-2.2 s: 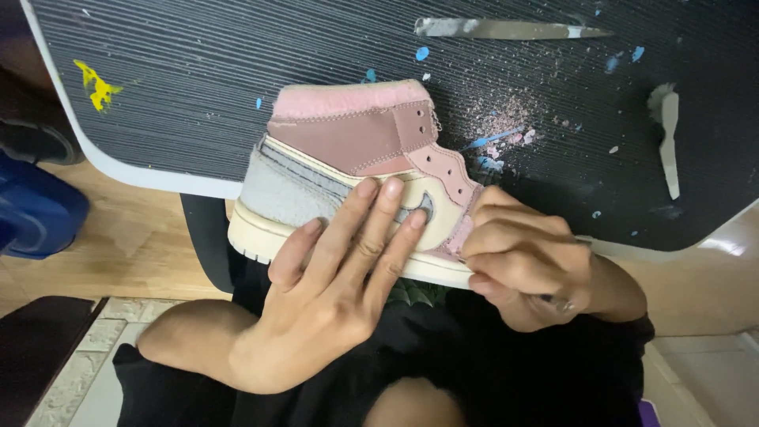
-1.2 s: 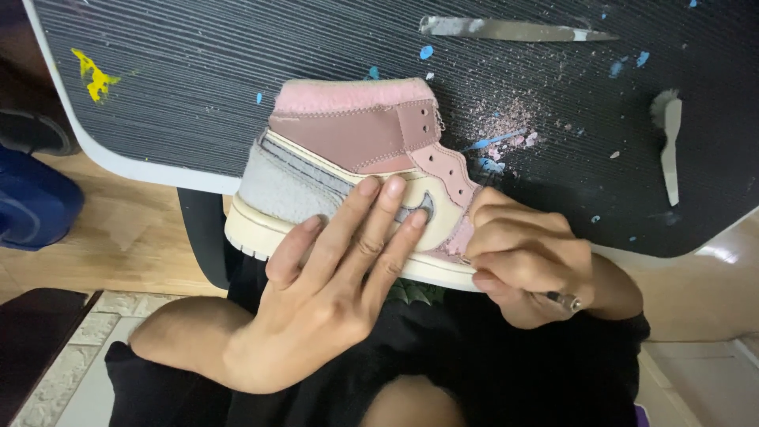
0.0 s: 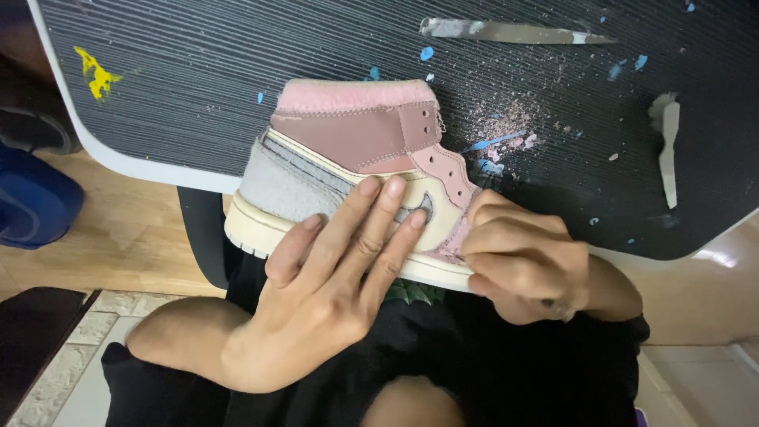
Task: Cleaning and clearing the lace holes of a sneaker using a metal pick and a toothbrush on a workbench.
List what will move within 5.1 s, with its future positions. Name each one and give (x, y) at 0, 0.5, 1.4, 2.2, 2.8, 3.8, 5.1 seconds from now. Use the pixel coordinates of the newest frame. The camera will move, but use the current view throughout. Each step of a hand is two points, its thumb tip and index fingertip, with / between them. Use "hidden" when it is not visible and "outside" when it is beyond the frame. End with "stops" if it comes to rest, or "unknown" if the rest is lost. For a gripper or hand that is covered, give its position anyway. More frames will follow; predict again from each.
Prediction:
thin metal pick: (549, 304) (542, 310) (544, 305) (538, 311) (552, 307) (535, 315) (549, 301)
right hand: (462, 275)/(470, 266) (462, 286)/(470, 266) (458, 288)/(464, 271) (454, 289)/(461, 271) (463, 276)/(472, 261) (450, 282)/(457, 269) (468, 270)/(474, 256)

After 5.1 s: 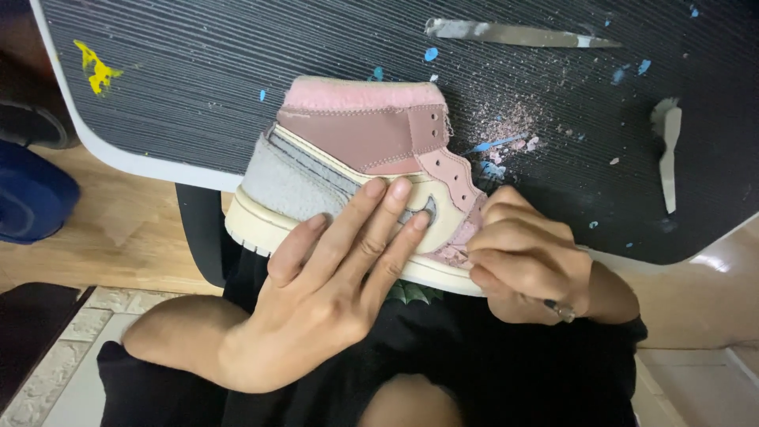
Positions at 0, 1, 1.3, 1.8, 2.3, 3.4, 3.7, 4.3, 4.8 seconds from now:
thin metal pick: (551, 305) (539, 312) (547, 309) (534, 317) (538, 323) (544, 322) (539, 318) (546, 306) (542, 312)
right hand: (470, 272)/(476, 258) (455, 277)/(465, 265) (464, 271)/(472, 256) (451, 281)/(460, 269) (454, 284)/(462, 267) (461, 289)/(466, 269) (458, 283)/(462, 267) (466, 272)/(473, 257) (457, 279)/(466, 264)

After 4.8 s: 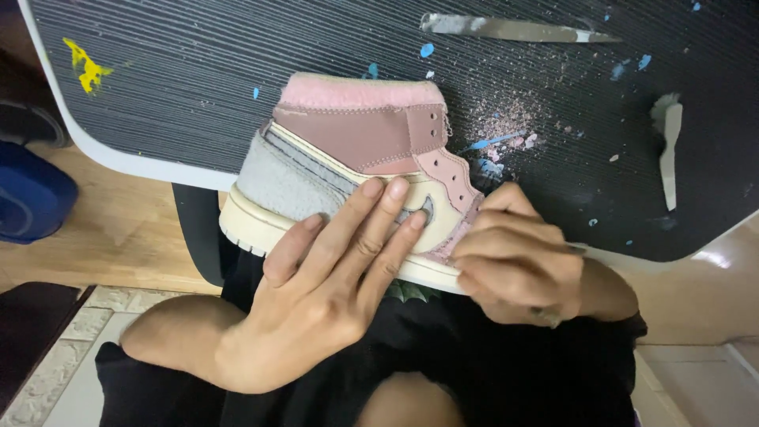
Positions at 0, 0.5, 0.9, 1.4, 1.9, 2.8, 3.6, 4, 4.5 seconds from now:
thin metal pick: (538, 313) (531, 313) (532, 325) (541, 315) (548, 310) (555, 320) (547, 322) (559, 304) (555, 318)
right hand: (454, 280)/(463, 266) (445, 278)/(457, 270) (447, 282)/(457, 271) (459, 270)/(466, 261) (469, 276)/(475, 259) (463, 285)/(473, 271) (457, 285)/(468, 275) (480, 279)/(482, 273) (477, 290)/(475, 269)

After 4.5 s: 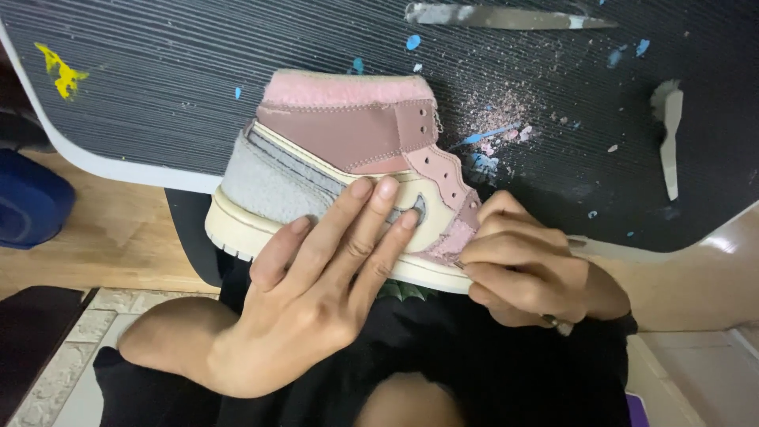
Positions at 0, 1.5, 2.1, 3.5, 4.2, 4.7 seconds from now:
thin metal pick: (550, 320) (564, 319) (564, 314) (565, 310) (555, 317) (572, 305)
right hand: (471, 292)/(468, 271) (481, 287)/(483, 272) (487, 290)/(485, 275) (490, 283)/(496, 272) (481, 291)/(477, 273) (499, 280)/(496, 269)

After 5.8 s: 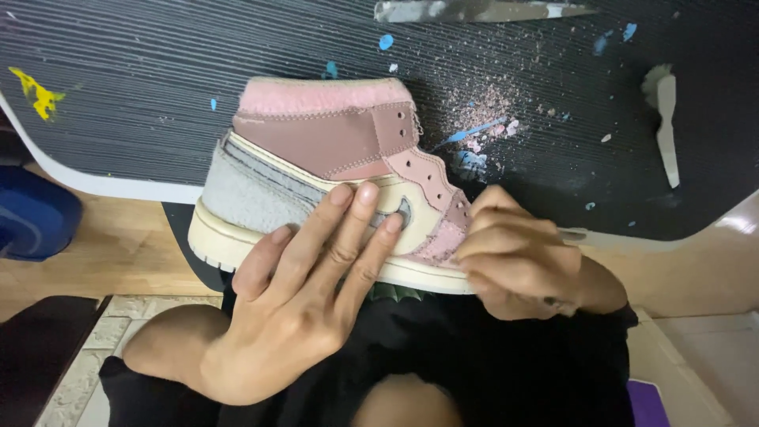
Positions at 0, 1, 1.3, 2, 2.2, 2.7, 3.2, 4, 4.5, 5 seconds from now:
thin metal pick: (550, 301) (559, 310) (549, 323) (560, 317) (562, 312) (554, 322) (546, 327) (548, 336) (553, 323) (550, 324)
right hand: (469, 283)/(463, 267) (468, 280)/(467, 271) (462, 300)/(455, 285) (483, 293)/(478, 271) (477, 290)/(474, 268) (478, 296)/(473, 276) (467, 293)/(467, 276) (461, 296)/(469, 280) (482, 298)/(476, 275) (475, 297)/(468, 274)

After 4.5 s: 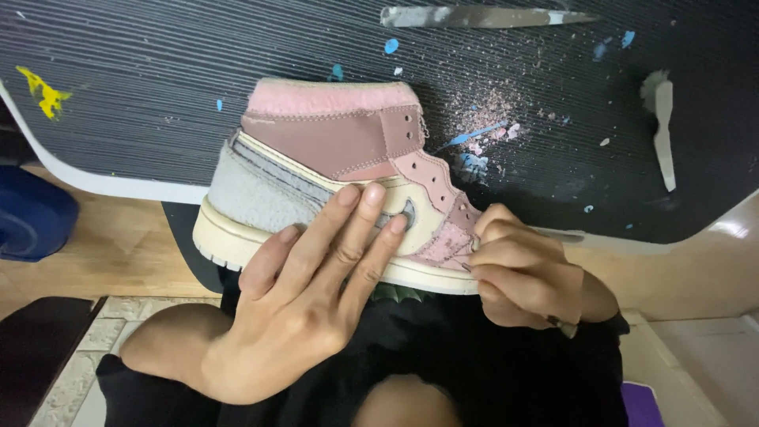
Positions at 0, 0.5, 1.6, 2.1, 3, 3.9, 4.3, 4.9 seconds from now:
thin metal pick: (554, 321) (550, 322) (552, 321) (547, 331) (552, 325) (550, 317) (568, 302) (561, 316)
right hand: (484, 297)/(477, 275) (477, 297)/(470, 274) (476, 293)/(477, 272) (471, 299)/(469, 278) (476, 299)/(473, 274) (475, 292)/(473, 273) (491, 267)/(489, 266) (486, 286)/(486, 270)

